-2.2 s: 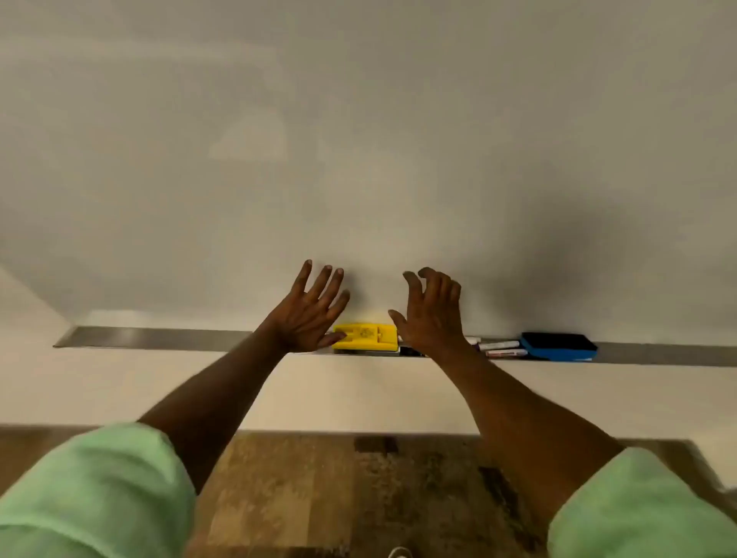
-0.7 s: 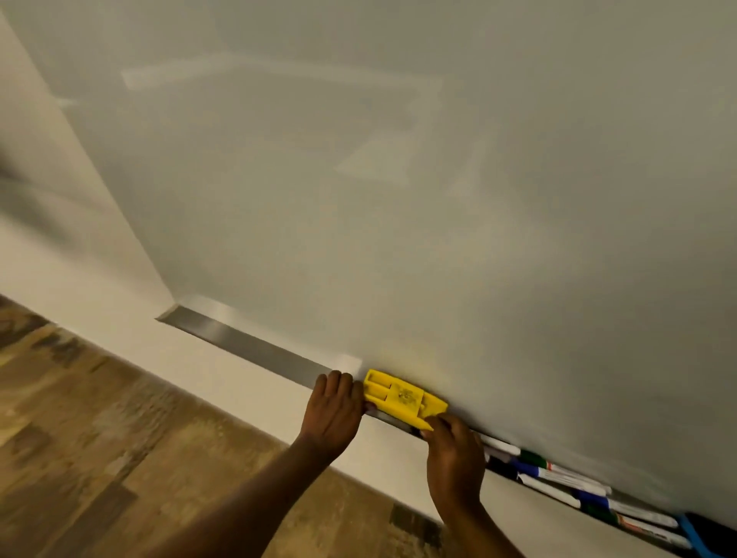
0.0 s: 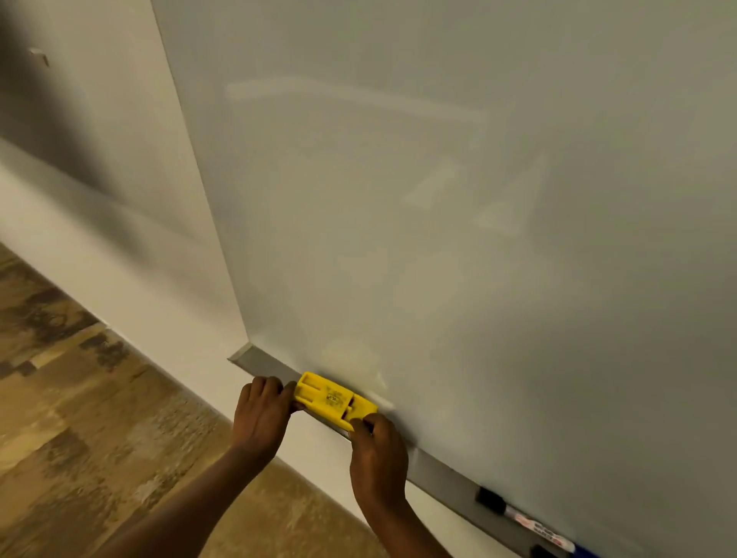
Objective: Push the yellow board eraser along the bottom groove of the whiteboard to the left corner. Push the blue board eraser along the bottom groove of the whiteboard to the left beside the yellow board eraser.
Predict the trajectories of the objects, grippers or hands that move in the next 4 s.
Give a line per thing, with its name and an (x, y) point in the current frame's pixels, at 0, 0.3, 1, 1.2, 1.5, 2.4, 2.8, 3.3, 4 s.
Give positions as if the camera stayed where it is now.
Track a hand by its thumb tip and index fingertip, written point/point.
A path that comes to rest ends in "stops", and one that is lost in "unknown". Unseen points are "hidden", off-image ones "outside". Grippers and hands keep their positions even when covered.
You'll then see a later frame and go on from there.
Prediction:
yellow board eraser: (334, 402) (318, 396) (312, 392) (314, 394) (305, 388) stops
left hand: (308, 393)/(286, 403) (280, 417)/(275, 399) (286, 395)/(269, 377) (316, 404)/(291, 385) (410, 452)/(389, 420) outside outside outside outside
right hand: (347, 446)/(351, 428) (322, 438)/(327, 422) (319, 435)/(327, 423) (336, 423)/(344, 419) (424, 458)/(429, 454) outside outside outside outside

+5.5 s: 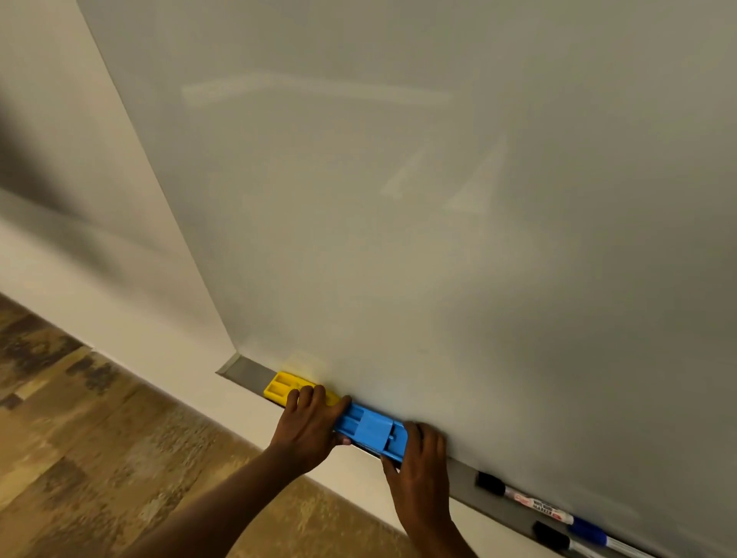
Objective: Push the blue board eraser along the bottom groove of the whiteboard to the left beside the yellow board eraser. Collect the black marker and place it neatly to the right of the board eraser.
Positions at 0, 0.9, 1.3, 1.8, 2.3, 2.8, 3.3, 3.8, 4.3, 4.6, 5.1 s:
black-capped marker: (525, 499) (525, 499) (525, 499) (525, 499) (525, 499) (524, 502) (529, 504) (552, 522) outside outside outside
black-capped marker: (572, 544) (572, 544) (572, 544) (572, 544) (572, 544) (572, 544) (572, 544) (572, 544) (572, 544) (572, 544) (587, 557)
left hand: (353, 446)/(339, 408) (340, 436)/(332, 416) (340, 447)/(333, 416) (455, 456)/(426, 440) (504, 502)/(491, 491) (497, 496)/(490, 496) (501, 496)/(500, 495) (532, 538)/(512, 464) outside outside outside
right hand: (376, 478)/(400, 436) (384, 453)/(387, 440) (414, 466)/(420, 444) (504, 512)/(517, 493) (563, 536)/(570, 521) (558, 530)/(566, 526) outside/(573, 543) (601, 555)/(599, 538) outside outside outside

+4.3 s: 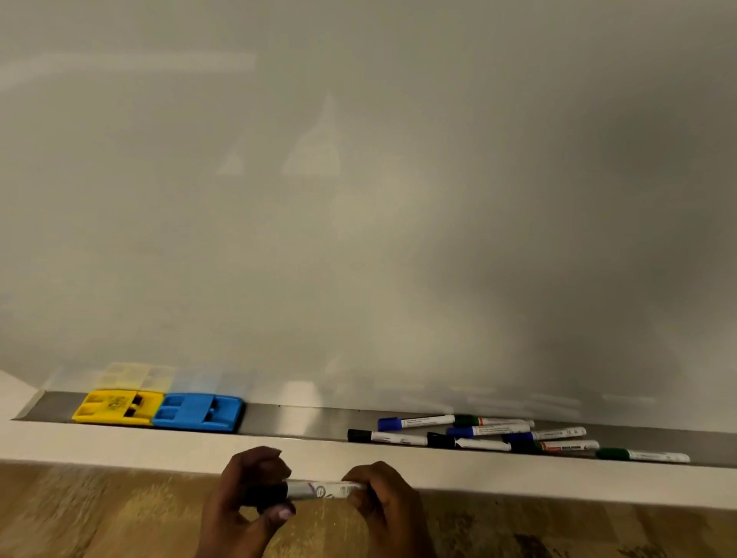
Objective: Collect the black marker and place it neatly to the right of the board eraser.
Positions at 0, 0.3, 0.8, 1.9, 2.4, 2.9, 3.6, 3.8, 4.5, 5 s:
black-capped marker: (309, 490) (299, 497) (288, 511) (288, 477) (294, 446) (299, 444) (312, 452) (309, 450) (318, 452) (316, 457)
black-capped marker: (388, 437) (388, 437) (386, 438) (352, 427) (316, 424) (301, 430) (311, 438) (308, 438) (317, 440) (316, 446)
left hand: (298, 505)/(280, 459) (277, 495)/(281, 492) (266, 505)/(270, 502) (265, 468)/(273, 463) (275, 433)/(284, 432) (288, 421)/(297, 428) (293, 425)/(303, 426) (289, 425)/(298, 427) (299, 426)/(309, 432) (298, 433)/(308, 444)
right hand: (348, 481)/(343, 469) (326, 506)/(329, 480) (392, 452)/(401, 437) (367, 433)/(367, 425) (330, 433)/(326, 425) (321, 436)/(316, 428) (390, 438)/(389, 435) (463, 444)/(457, 437) (474, 449)/(475, 436) (474, 445)/(481, 432)

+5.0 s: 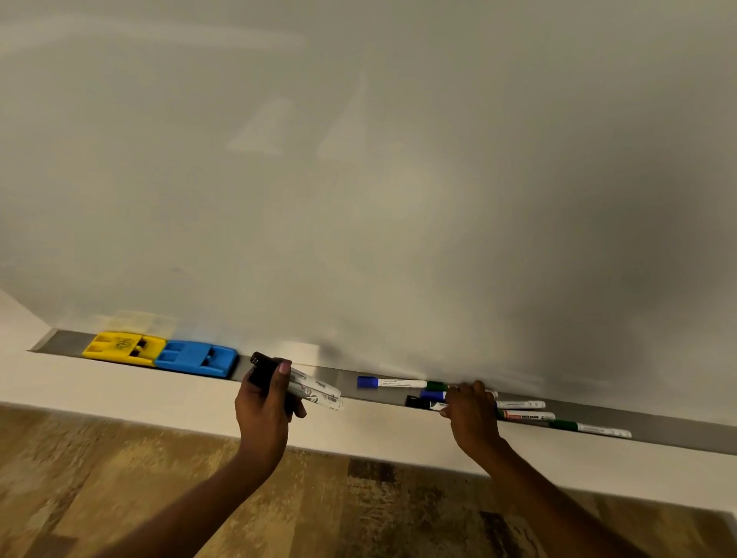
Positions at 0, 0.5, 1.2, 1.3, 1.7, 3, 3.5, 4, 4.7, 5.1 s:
black-capped marker: (298, 389) (297, 391) (308, 395) (310, 394) (304, 396) (274, 372) (265, 377) (267, 379) (269, 380) (263, 377)
black-capped marker: (298, 376) (297, 377) (307, 381) (309, 382) (305, 384) (275, 364) (268, 369) (266, 371) (268, 371) (263, 368)
black-capped marker: (441, 405) (403, 386) (316, 364) (309, 367) (302, 370) (275, 356) (267, 359) stops
left hand: (284, 366)/(292, 376) (281, 368)/(289, 375) (291, 367)/(298, 372) (289, 366)/(299, 369) (292, 365)/(297, 368) (242, 355)/(237, 367) (257, 379)/(251, 374) (263, 381)/(262, 378) (251, 393)/(257, 383) (247, 388)/(252, 382)
right hand: (442, 408)/(449, 397) (405, 392)/(406, 392) (321, 371)/(325, 366) (316, 375)/(320, 368) (304, 377)/(310, 372) (293, 369)/(291, 367) (284, 367)/(279, 367) (284, 371)/(288, 368) (289, 371)/(297, 356) (285, 371)/(291, 359)

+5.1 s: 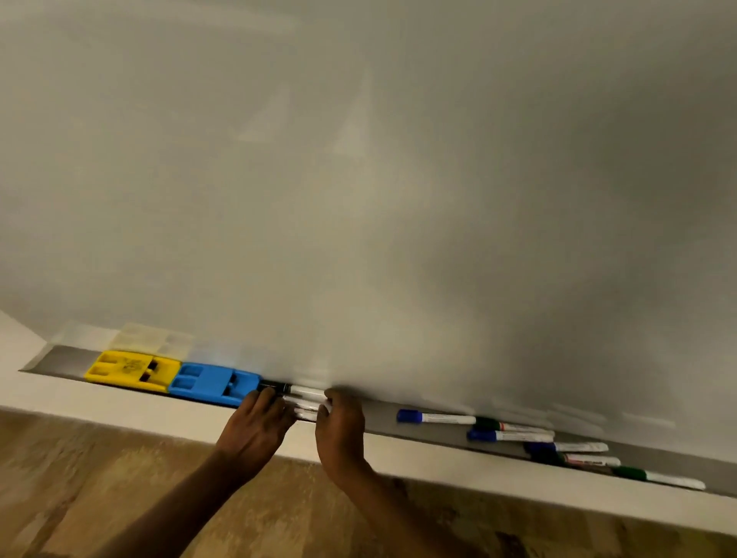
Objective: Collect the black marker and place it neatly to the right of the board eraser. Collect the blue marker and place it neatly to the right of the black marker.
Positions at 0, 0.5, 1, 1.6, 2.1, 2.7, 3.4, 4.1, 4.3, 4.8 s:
blue-capped marker: (436, 418) (436, 418) (436, 418) (433, 416) (423, 406) (445, 410) (447, 414) (451, 430) (452, 437) (455, 445)
blue-capped marker: (510, 436) (510, 436) (510, 436) (510, 436) (510, 436) (510, 436) (506, 437) (496, 432) (494, 424) (498, 423)
left hand: (277, 423)/(282, 415) (326, 415)/(320, 397) (384, 433)/(379, 413) (405, 451)/(394, 426) (427, 438)/(403, 399) (475, 446)/(454, 409) (462, 446)/(458, 423) (465, 459)/(463, 437) (469, 468)/(465, 443) (475, 475)/(473, 411)
right hand: (321, 406)/(326, 390) (361, 411)/(365, 387) (450, 455)/(451, 444) (463, 470)/(465, 458) (457, 451)/(459, 426) (468, 436)/(480, 420) (529, 438)/(524, 429) (521, 452)/(511, 426) (516, 449)/(510, 428) (523, 449)/(513, 426)

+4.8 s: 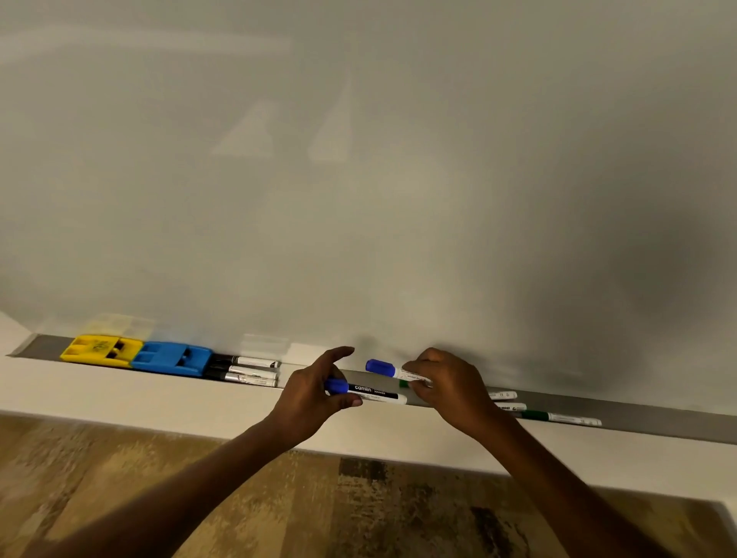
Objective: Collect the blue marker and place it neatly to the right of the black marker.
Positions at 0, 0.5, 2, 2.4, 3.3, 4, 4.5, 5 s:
blue-capped marker: (364, 391) (378, 390) (395, 393) (387, 392) (385, 402) (382, 418) (366, 414) (330, 402)
blue-capped marker: (409, 374) (385, 379) (392, 380) (384, 380) (383, 390) (378, 404) (355, 394) (324, 385)
blue-capped marker: (496, 396) (496, 396) (473, 395) (474, 396) (442, 378) (379, 384) (355, 386) (321, 373)
left hand: (360, 403)/(354, 349) (375, 400)/(367, 361) (376, 376)/(377, 373) (366, 377)/(367, 374) (366, 386)/(366, 382) (358, 391)/(358, 393) (331, 377)/(334, 383) (290, 367)/(295, 373)
right hand: (410, 385)/(402, 366) (395, 384)/(382, 367) (484, 404)/(484, 396) (484, 406)/(487, 395) (445, 389)/(438, 372) (381, 395)/(368, 379) (352, 401)/(339, 376) (318, 383)/(310, 369)

